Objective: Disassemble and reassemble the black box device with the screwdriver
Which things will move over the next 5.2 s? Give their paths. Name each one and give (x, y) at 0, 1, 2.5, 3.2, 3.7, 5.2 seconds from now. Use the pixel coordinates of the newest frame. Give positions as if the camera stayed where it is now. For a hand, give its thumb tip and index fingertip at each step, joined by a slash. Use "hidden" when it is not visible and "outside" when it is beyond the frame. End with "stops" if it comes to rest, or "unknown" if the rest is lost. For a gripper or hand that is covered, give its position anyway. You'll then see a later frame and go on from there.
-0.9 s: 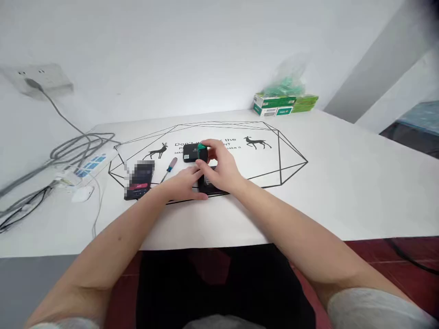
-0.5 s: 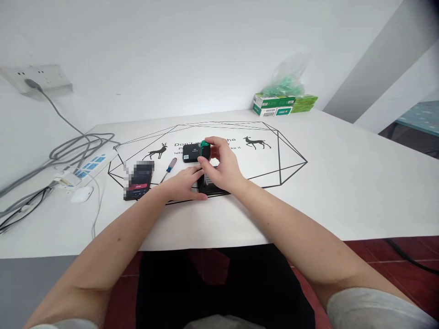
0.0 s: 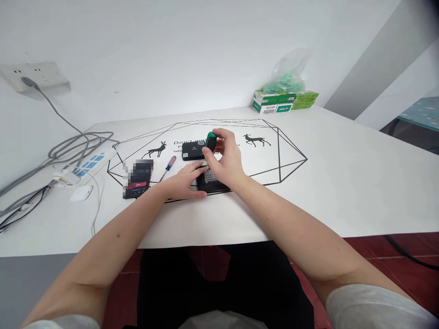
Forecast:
green and black screwdriver: (210, 146) (203, 154) (202, 152) (204, 152) (204, 153) (202, 155)
right hand: (204, 150)/(210, 132) (197, 162)/(197, 145) (196, 157)/(197, 137) (198, 155)/(203, 138) (198, 159)/(201, 145) (196, 160)/(195, 146)

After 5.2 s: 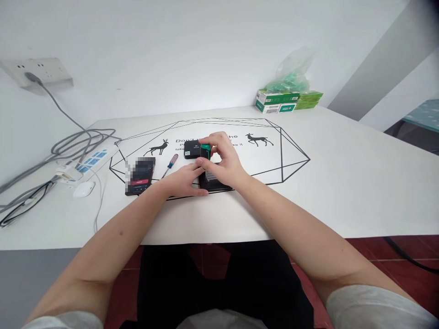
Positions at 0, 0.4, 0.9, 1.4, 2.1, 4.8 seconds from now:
green and black screwdriver: (205, 153) (206, 151) (206, 149) (212, 147) (219, 141) (207, 147)
black box device with large white label: (214, 178) (214, 178) (214, 178) (215, 178) (215, 177) (222, 182)
left hand: (208, 194)/(214, 169) (209, 194)/(213, 170) (209, 194)/(213, 170) (209, 191)/(211, 172) (183, 155)/(189, 155) (217, 181)/(216, 169)
right hand: (199, 158)/(198, 143) (201, 157)/(198, 141) (200, 155)/(200, 138) (204, 149)/(208, 132) (215, 138)/(226, 125) (198, 150)/(201, 137)

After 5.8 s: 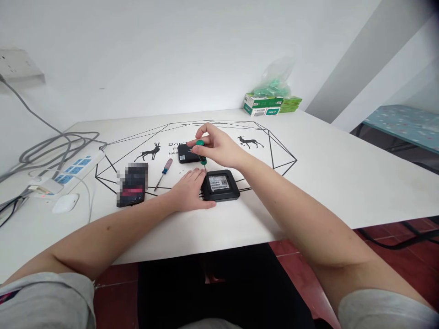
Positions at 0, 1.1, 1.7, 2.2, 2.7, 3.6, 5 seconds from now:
green and black screwdriver: (202, 154) (211, 147) (207, 148) (207, 148) (207, 149) (211, 146) (213, 146)
right hand: (192, 150)/(199, 140) (207, 147)/(204, 135) (199, 147)/(202, 137) (199, 148)/(201, 135) (198, 149)/(201, 136) (209, 146)/(208, 132) (207, 145)/(210, 135)

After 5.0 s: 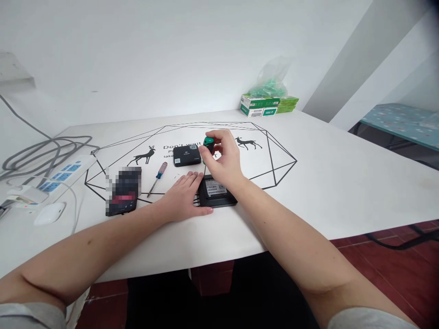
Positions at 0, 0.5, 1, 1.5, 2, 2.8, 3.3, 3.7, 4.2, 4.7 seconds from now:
left hand: (214, 211)/(204, 174) (214, 210)/(204, 173) (215, 210)/(204, 174) (215, 210)/(204, 174) (214, 210)/(204, 174) (214, 211)/(204, 174) (211, 202)/(201, 174) stops

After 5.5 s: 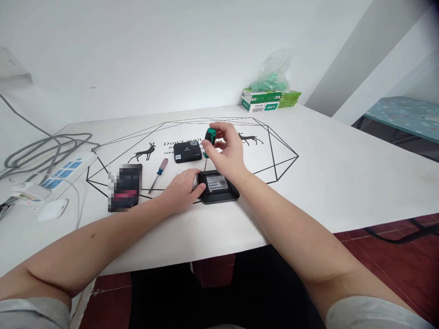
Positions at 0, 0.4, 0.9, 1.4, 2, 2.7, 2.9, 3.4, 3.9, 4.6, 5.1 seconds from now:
green and black screwdriver: (209, 143) (208, 144) (206, 148) (206, 147) (206, 146) (209, 144) (210, 144) (211, 144) (221, 139) (233, 150) (242, 157)
small blue and pink screwdriver: (160, 171) (160, 171) (160, 171) (160, 171) (160, 171) (160, 171) (160, 171) (160, 171) (162, 159) (164, 151) (176, 160)
left hand: (202, 183)/(202, 173) (207, 189)/(205, 173) (211, 199)/(206, 172) (213, 204)/(205, 171) (212, 204)/(204, 171) (213, 204)/(203, 170) (213, 205)/(202, 170) (197, 177)/(197, 181) (175, 172)/(182, 159) (166, 152)/(164, 152) (173, 149)/(165, 151)
right hand: (204, 142)/(208, 128) (204, 145)/(205, 130) (196, 150)/(199, 136) (197, 148)/(198, 134) (197, 146)/(199, 130) (202, 140)/(206, 126) (203, 139)/(209, 125) (208, 132)/(215, 123) (221, 129)/(227, 122) (216, 164)/(218, 147) (212, 201)/(194, 171)

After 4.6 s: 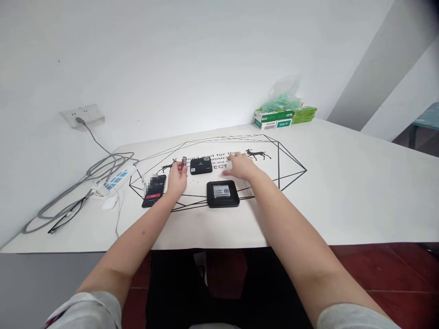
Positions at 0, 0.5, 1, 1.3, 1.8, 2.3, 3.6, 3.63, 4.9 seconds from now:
green and black screwdriver: (238, 164) (246, 170) stops
small blue and pink screwdriver: (183, 164) (192, 172) (191, 170) (190, 171) (193, 170) (186, 171) (186, 174) (185, 175) (192, 177)
black box device with large white label: (222, 193) (217, 190) (217, 190) (218, 189) (217, 190) stops
left hand: (185, 165)/(183, 165) (190, 163)/(184, 165) (193, 160)/(181, 156) (193, 161)/(181, 156) (198, 165)/(187, 153) (192, 167)/(179, 161) (188, 167)/(178, 163) (188, 168)/(178, 164) (197, 174)/(191, 167)
right hand: (226, 176)/(228, 162) (219, 207)/(206, 182) (220, 207)/(206, 180) (221, 206)/(206, 180) (221, 206)/(206, 181) (220, 207)/(204, 182) (216, 206)/(201, 180) (216, 206)/(202, 180) (221, 206)/(200, 183)

